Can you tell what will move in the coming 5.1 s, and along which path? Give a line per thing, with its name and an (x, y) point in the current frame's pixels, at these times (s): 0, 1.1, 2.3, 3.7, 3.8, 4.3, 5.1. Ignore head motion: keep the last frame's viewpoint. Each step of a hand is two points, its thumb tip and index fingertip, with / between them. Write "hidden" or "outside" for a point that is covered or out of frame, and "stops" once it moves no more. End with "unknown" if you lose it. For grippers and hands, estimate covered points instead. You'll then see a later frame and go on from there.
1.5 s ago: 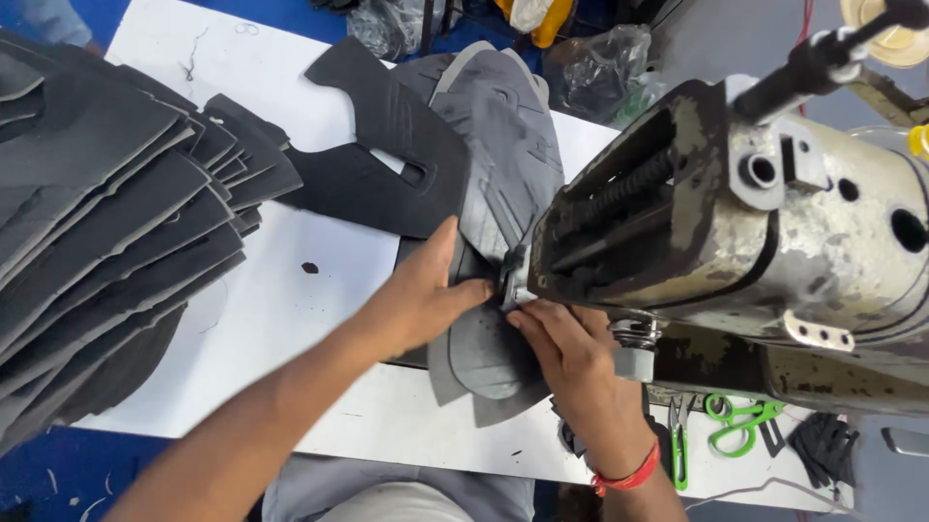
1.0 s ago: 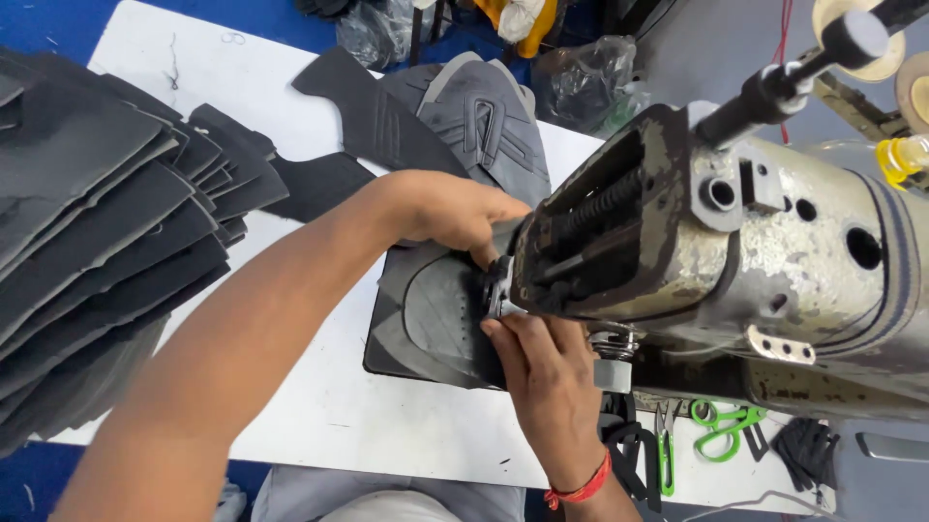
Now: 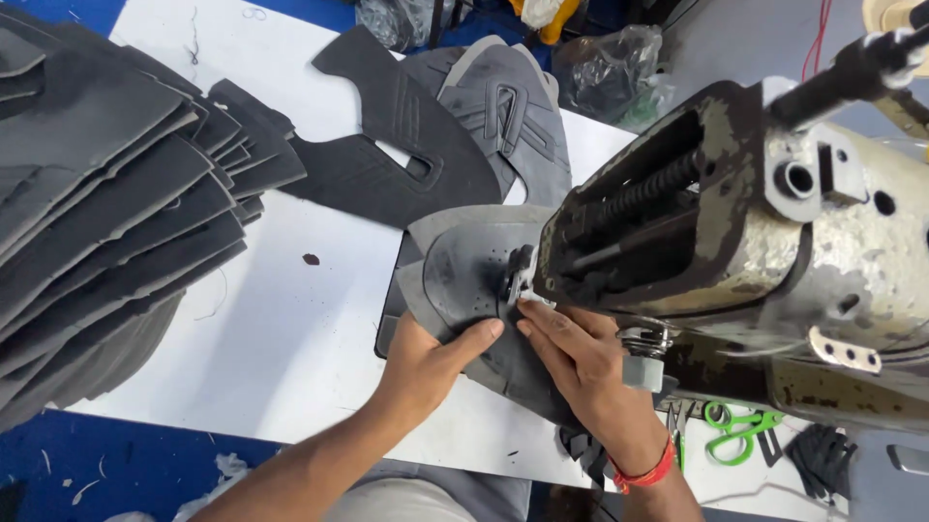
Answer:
dark grey shoe upper with perforated toe: (501, 293) (492, 282) (493, 279) (473, 282) (476, 283) (465, 356) (472, 350)
left hand: (494, 326)/(493, 305) (483, 319)/(494, 274) (488, 280)/(503, 227) (467, 222)/(508, 189) (482, 236)/(520, 218) (498, 329)/(475, 300) (499, 318)/(474, 288)
right hand: (527, 334)/(527, 303) (508, 332)/(519, 299) (504, 332)/(517, 302) (494, 370)/(514, 323) (492, 370)/(514, 322) (553, 409)/(607, 346) (462, 418)/(525, 344)

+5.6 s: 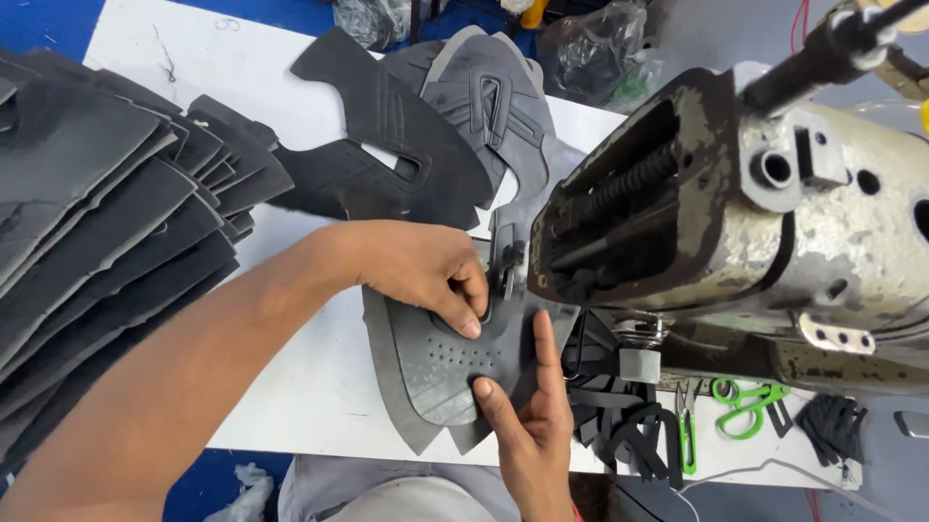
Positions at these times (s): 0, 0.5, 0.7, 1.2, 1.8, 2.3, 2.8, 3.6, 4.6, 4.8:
dark grey shoe upper with perforated toe: (472, 316) (470, 301) (472, 287) (465, 294) (454, 299) (456, 300) (474, 297) (481, 262) (487, 183) (493, 182)
left hand: (470, 338)/(466, 329) (475, 305)/(480, 298) (481, 311)/(475, 297) (496, 320)/(477, 304) (491, 317)/(473, 310) (493, 299)/(461, 295) (491, 330)/(487, 304) (489, 326)/(500, 263) (484, 255)/(488, 196) (423, 183)/(397, 137)
right hand: (481, 384)/(537, 315) (499, 345)/(541, 293) (520, 326)/(538, 294) (579, 302)/(564, 282) (516, 359)/(539, 315) (512, 352)/(534, 303) (548, 379)/(547, 335) (548, 359)/(565, 312) (585, 298)/(587, 284) (600, 279)/(614, 253)

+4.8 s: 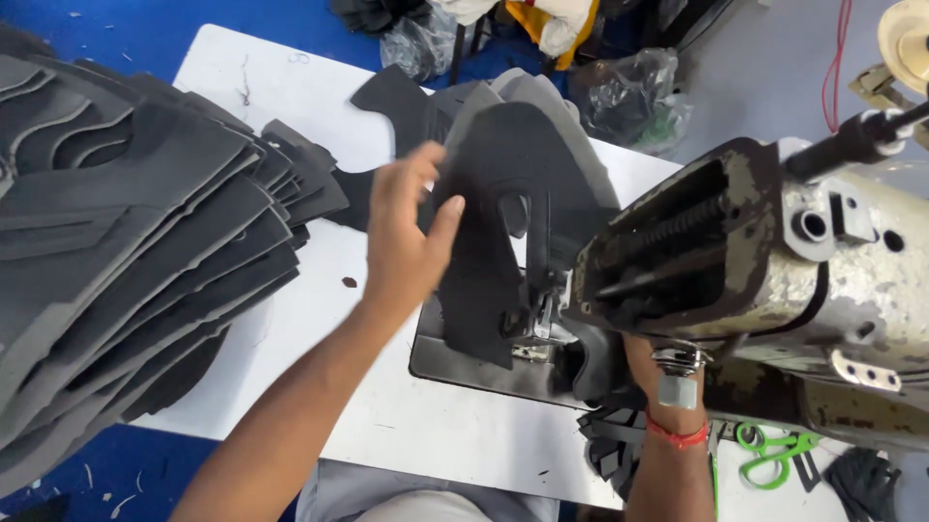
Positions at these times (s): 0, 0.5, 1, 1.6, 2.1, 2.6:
dark grey shoe upper with perforated toe: (518, 210) (510, 214) (508, 215) (506, 212) (509, 242) (509, 242)
left hand: (463, 210)/(444, 167) (442, 237)/(429, 204) (437, 241)/(430, 216) (440, 244)/(435, 210) (408, 401)/(410, 387) (439, 429)/(440, 420)
right hand: (621, 307)/(636, 283) (638, 320)/(625, 287) (631, 313)/(615, 284) (624, 319)/(649, 307) (570, 497)/(577, 478) (617, 404)/(633, 392)

